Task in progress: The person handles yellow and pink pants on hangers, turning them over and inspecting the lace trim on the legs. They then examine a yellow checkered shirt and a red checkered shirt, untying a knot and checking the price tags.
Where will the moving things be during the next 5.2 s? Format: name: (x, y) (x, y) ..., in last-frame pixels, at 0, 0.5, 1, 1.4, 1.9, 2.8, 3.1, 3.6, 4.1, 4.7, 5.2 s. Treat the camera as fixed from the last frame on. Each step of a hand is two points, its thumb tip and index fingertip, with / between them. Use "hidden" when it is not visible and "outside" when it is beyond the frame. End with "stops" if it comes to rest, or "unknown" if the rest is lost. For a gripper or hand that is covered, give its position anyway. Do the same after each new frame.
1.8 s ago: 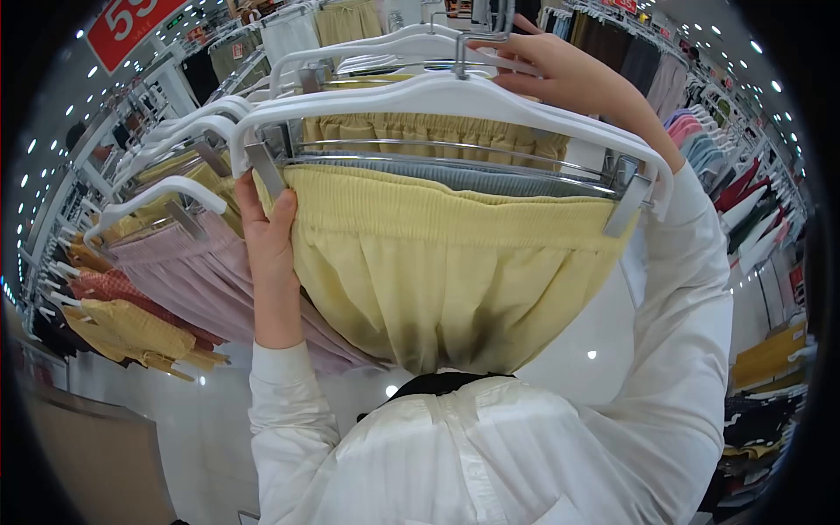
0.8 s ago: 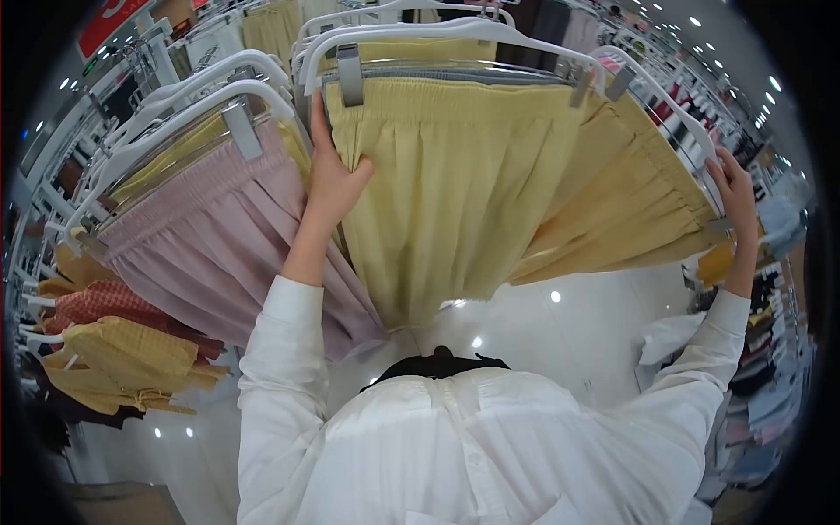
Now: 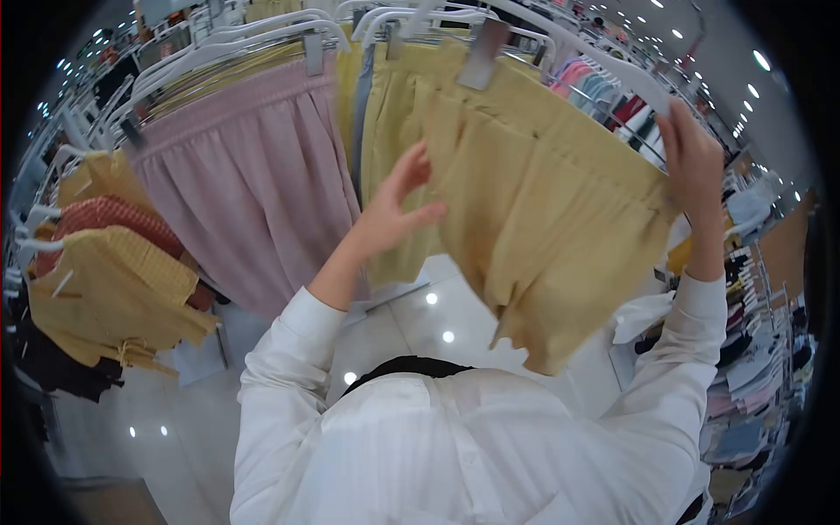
mustard yellow pants on hanger: (545, 210) (442, 243) (427, 282) (401, 269) (385, 277) (541, 277) (479, 252) (394, 284) (385, 270) (484, 313) (612, 262)
pale yellow pants on hanger: (394, 138) (394, 138) (394, 138) (394, 138) (394, 138) (394, 138) (394, 138) (394, 138) (394, 138) (394, 138) (442, 146)
left hand: (446, 208)/(426, 140) (363, 285)/(332, 237) (335, 329)/(311, 287) (312, 315)/(314, 309) (233, 311)/(246, 302) (296, 318)/(282, 262) (290, 295)/(245, 227) (288, 341)/(296, 321) (277, 369)/(282, 366) (252, 350)/(254, 345) (382, 91)/(348, 62)
right hand: (660, 116)/(666, 102) (552, 101)/(555, 88) (562, 123)/(573, 121) (599, 126)/(604, 123) (665, 156)/(670, 160) (643, 88)/(646, 84) (610, 81)/(608, 77) (578, 83)/(570, 83) (569, 62)/(552, 69) (642, 115)/(613, 120) (663, 134)/(645, 132)

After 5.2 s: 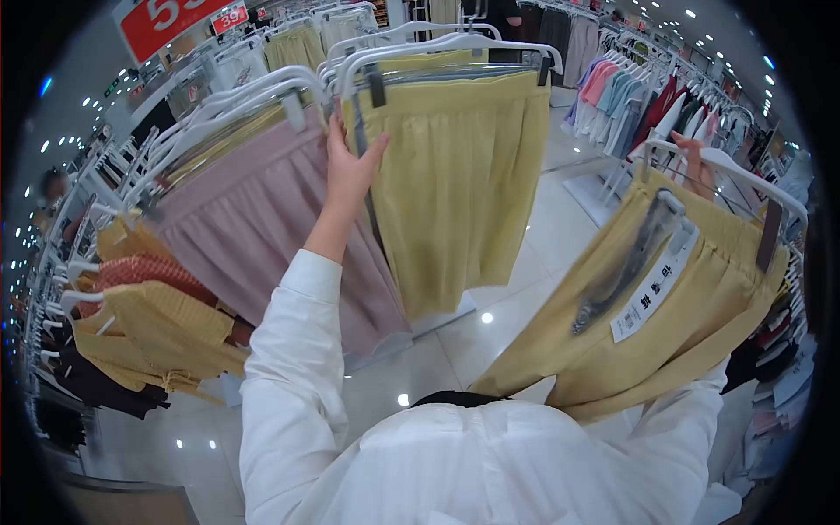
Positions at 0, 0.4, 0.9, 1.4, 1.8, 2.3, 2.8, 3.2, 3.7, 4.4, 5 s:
mustard yellow pants on hanger: (643, 302) (662, 253) (635, 182) (578, 73) (481, 41) (454, 41) (443, 43) (428, 45) (398, 55) (398, 55) hidden
pale yellow pants on hanger: (453, 190) (468, 166) (448, 158) (457, 164) (457, 164) (457, 164) (457, 164) (457, 164) (457, 164) (433, 155) (442, 139)
yellow pants on hanger: (420, 62) (420, 62) (420, 62) (420, 62) (431, 44) (437, 41) (433, 45) (427, 53) (400, 66) (409, 69) hidden
left hand: (383, 139)/(346, 112) (389, 99)/(373, 92) (347, 95)/(352, 77) (399, 39)/(384, 23) (416, 29)/(398, 32) (425, 28)/(405, 30) (414, 32)/(398, 32) (395, 46)/(394, 40) (356, 76)/(343, 65) (384, 177)/(385, 172) (420, 222)/(416, 217)
right hand: (694, 141)/(675, 140) (698, 131)/(700, 128) (688, 90)/(699, 95) (619, 40)/(628, 44) outside outside (432, 21)/(423, 21) (449, 27)/(446, 27) (458, 27)/(447, 31) (494, 50)/(490, 35) (484, 55)/(483, 34)

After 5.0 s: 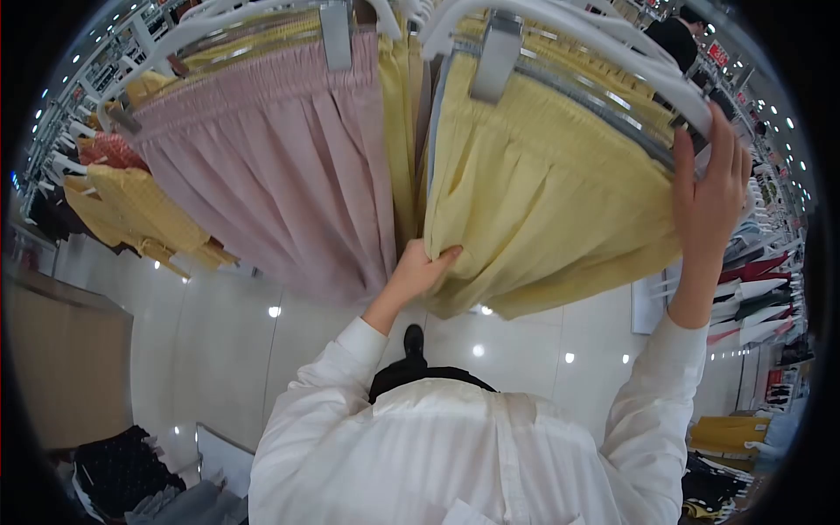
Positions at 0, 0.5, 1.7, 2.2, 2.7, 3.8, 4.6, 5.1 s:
pale yellow pants on hanger: (545, 210) (520, 231) (470, 279) stops
yellow checkered shirt: (138, 213) (138, 213) (138, 213) (112, 208) (107, 214) (145, 225) (100, 288) (103, 281)
left hand: (457, 250)/(457, 238) (396, 315)/(390, 312) (171, 366)/(174, 363) (142, 360)/(143, 357) (113, 359)/(116, 357) (170, 287)/(174, 277) (101, 332)/(117, 312) (88, 283)/(97, 272)
right hand: (686, 131)/(705, 103) (686, 133)/(715, 109) (168, 267)/(171, 263) (123, 268)/(123, 264) (103, 250)/(105, 241) (189, 266)/(201, 248) (151, 312)/(157, 303) (120, 350)/(121, 338)

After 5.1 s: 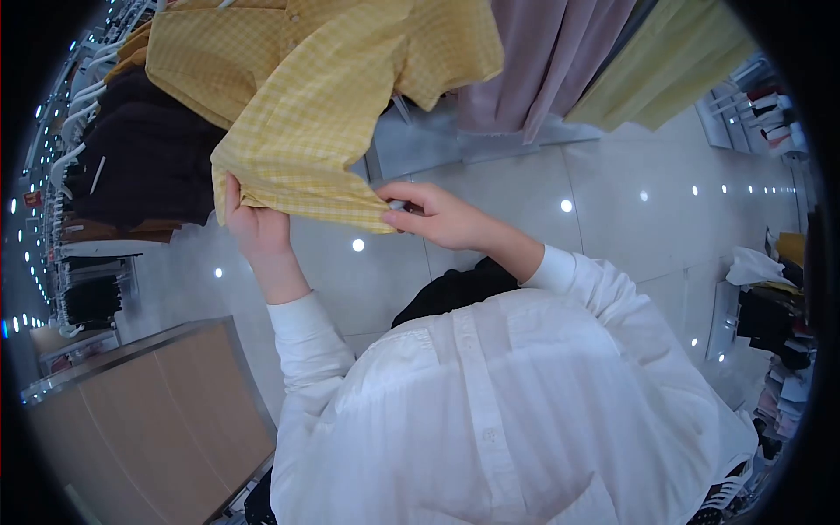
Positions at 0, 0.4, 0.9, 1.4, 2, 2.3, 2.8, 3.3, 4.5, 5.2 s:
yellow checkered shirt: (328, 85) (307, 74) (308, 75) (298, 67) (328, 73) (358, 70) (398, 85) (313, 131) (404, 352) (488, 398)
left hand: (227, 176)/(245, 146) (247, 172)/(260, 147) (268, 193)/(291, 158) (341, 222)/(330, 164) (357, 218)/(346, 171) (373, 223)/(374, 184) (396, 253)/(405, 198) (373, 250)/(396, 211) (426, 330)/(424, 280) (478, 337)/(487, 298)
right hand: (382, 221)/(364, 207) (389, 176)/(384, 187) (437, 118)/(422, 92) (479, 98)/(460, 84) (515, 183)/(445, 133) (498, 183)/(453, 139) (534, 174)/(510, 192) (514, 210)/(495, 236) (521, 309)/(530, 316) (536, 337)/(536, 336)

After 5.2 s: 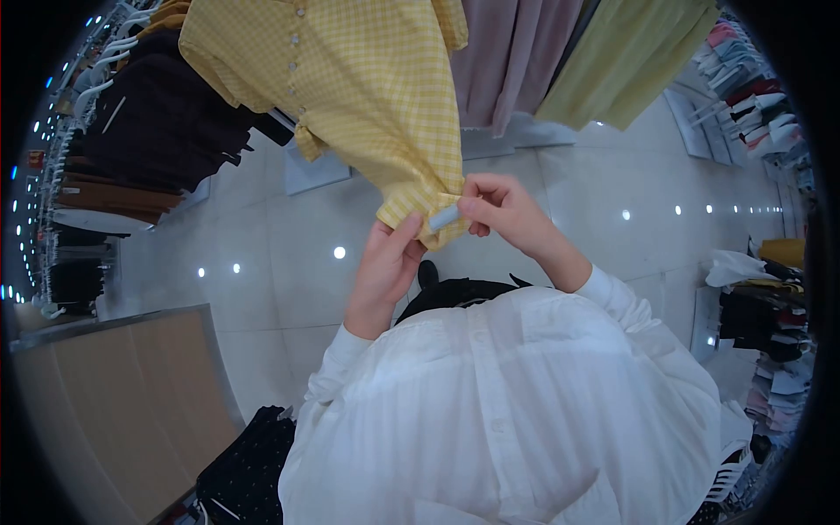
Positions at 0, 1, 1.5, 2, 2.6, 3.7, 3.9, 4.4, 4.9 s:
yellow checkered shirt: (354, 79) (371, 69) (356, 46) (328, 35) (338, 52) (301, 17) (289, 11) outside outside
left hand: (408, 213)/(420, 187) (415, 213)/(432, 189) (381, 145)/(410, 128) (392, 139)/(405, 131) (360, 131)/(364, 133) outside outside unknown
right hand: (460, 200)/(465, 212) (485, 218)/(474, 191) (492, 250)/(469, 232) (468, 133)/(447, 117) outside unknown

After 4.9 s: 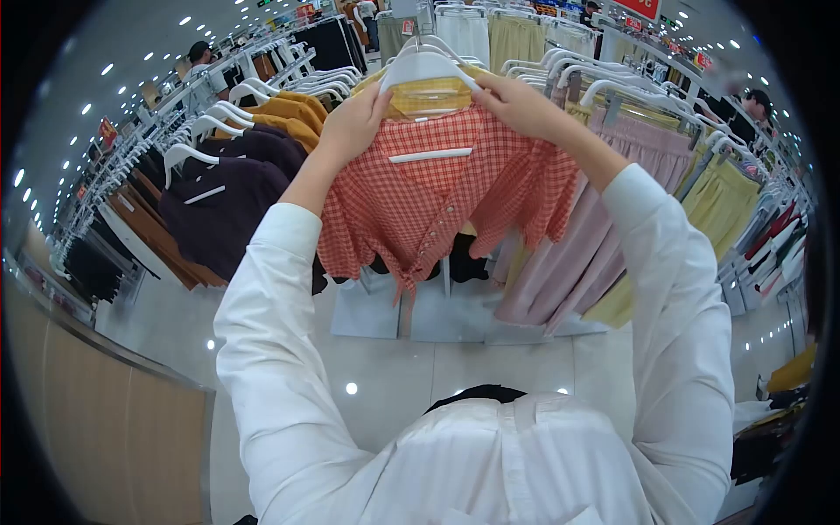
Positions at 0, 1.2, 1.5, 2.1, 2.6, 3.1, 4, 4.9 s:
red checkered shirt: (440, 190) (441, 202) (445, 202) (445, 211) (454, 252) (450, 240) (444, 240) (423, 242)
left hand: (388, 90)/(387, 88) (341, 170)/(330, 161) (360, 216)/(355, 209) (424, 280)/(421, 276) (365, 308)/(396, 290) (452, 313)/(459, 310) (458, 331)/(456, 319) (434, 341)/(435, 317)
right hand: (476, 92)/(476, 90) (494, 215)/(493, 193) (507, 237)/(513, 222) (472, 292)/(470, 279) (529, 279)/(505, 279) (498, 301)/(489, 293) (515, 296)/(508, 290) (456, 311)/(455, 306)

